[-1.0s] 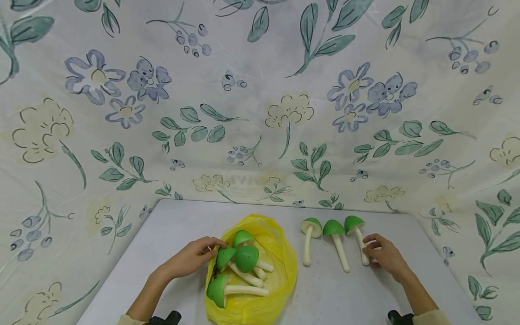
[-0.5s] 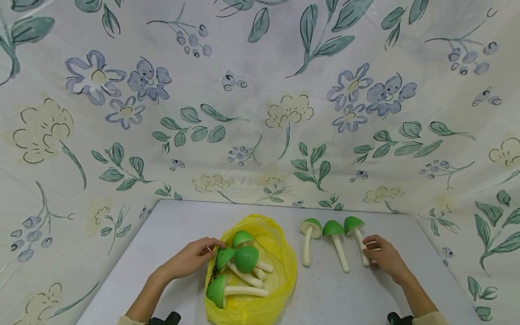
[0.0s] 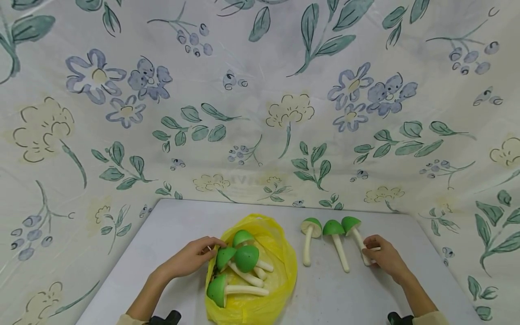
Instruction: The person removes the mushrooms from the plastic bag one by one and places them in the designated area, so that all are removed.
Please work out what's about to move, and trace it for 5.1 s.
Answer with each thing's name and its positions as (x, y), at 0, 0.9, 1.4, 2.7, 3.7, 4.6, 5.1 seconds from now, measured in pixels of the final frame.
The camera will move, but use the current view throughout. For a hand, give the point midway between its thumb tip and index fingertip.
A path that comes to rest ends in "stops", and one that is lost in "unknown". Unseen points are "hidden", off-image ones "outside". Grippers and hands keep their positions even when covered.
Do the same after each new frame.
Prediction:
right hand: (348, 244) (346, 239) (327, 236) (263, 253) (246, 262) (247, 265) (253, 262)

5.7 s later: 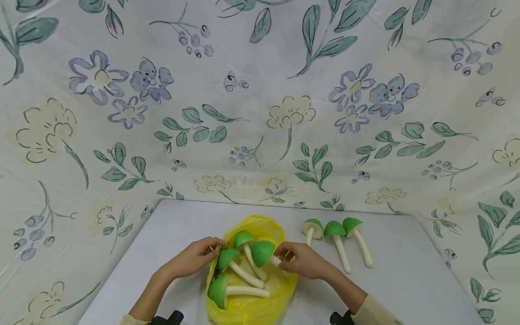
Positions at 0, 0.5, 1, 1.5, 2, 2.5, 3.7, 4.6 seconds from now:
short green-capped toy mushroom: (269, 257) (287, 251) (313, 235) (336, 225) (353, 224) (370, 222) (380, 236) (376, 237)
right hand: (263, 260) (280, 253) (302, 239) (326, 228) (342, 228) (357, 227) (368, 242) (363, 243)

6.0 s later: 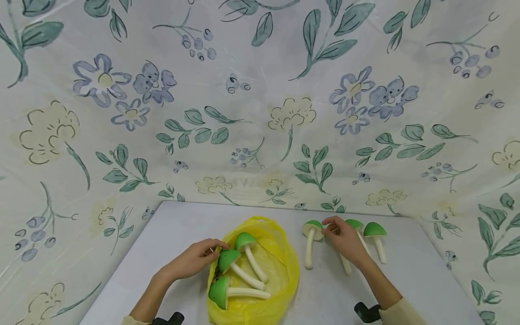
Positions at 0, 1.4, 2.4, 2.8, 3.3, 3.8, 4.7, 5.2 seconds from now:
green-capped toy mushroom: (249, 253) (249, 253) (249, 252) (252, 250) (261, 246) (280, 242) (327, 237) (347, 232)
right hand: (308, 226) (244, 257) (242, 259) (245, 257) (253, 252) (271, 248) (318, 243) (337, 237)

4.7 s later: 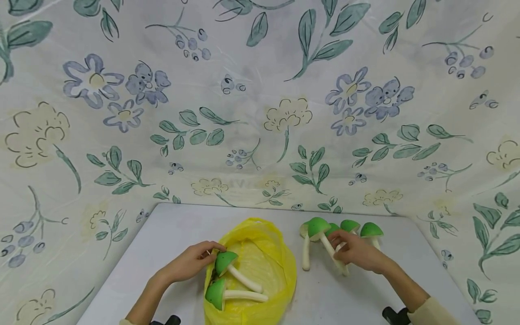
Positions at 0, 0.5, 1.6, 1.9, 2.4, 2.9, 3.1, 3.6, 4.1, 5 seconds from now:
green-capped toy mushroom: (324, 239) (344, 234) (388, 228) (395, 228) (397, 233) (394, 235) stops
right hand: (315, 245) (334, 239) (378, 236) (384, 235) (385, 240) (385, 242) (385, 244) (383, 248) (383, 246) (372, 225)

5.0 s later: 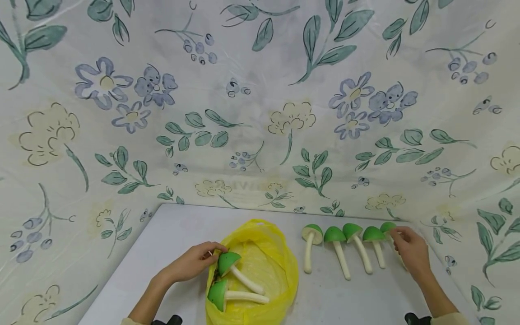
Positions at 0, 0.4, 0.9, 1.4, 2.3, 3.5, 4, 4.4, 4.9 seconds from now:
green-capped toy mushroom: (236, 271) (236, 271) (236, 271) (236, 271) (236, 271) (236, 271) (235, 273) (237, 270) (245, 257)
right hand: (375, 228) (338, 230) (308, 238) (285, 240) (253, 258) (235, 282) (236, 281) (239, 278) (245, 265)

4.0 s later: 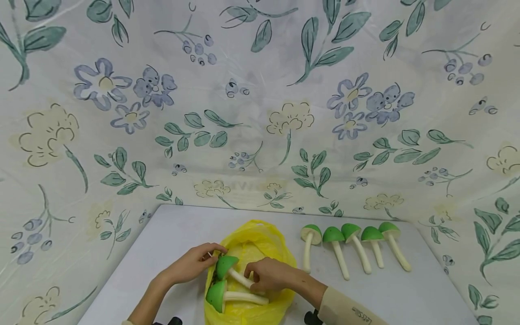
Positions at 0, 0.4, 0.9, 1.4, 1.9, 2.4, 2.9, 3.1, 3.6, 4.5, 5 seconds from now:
green-capped toy mushroom: (234, 274) (236, 270) (244, 257) (251, 257) (264, 254) (278, 253) (301, 258) (309, 258) (326, 260) stops
right hand: (235, 282) (238, 278) (244, 265) (251, 263) (261, 262) (275, 262) (293, 268) (301, 270) (314, 272) (316, 280) (315, 276)

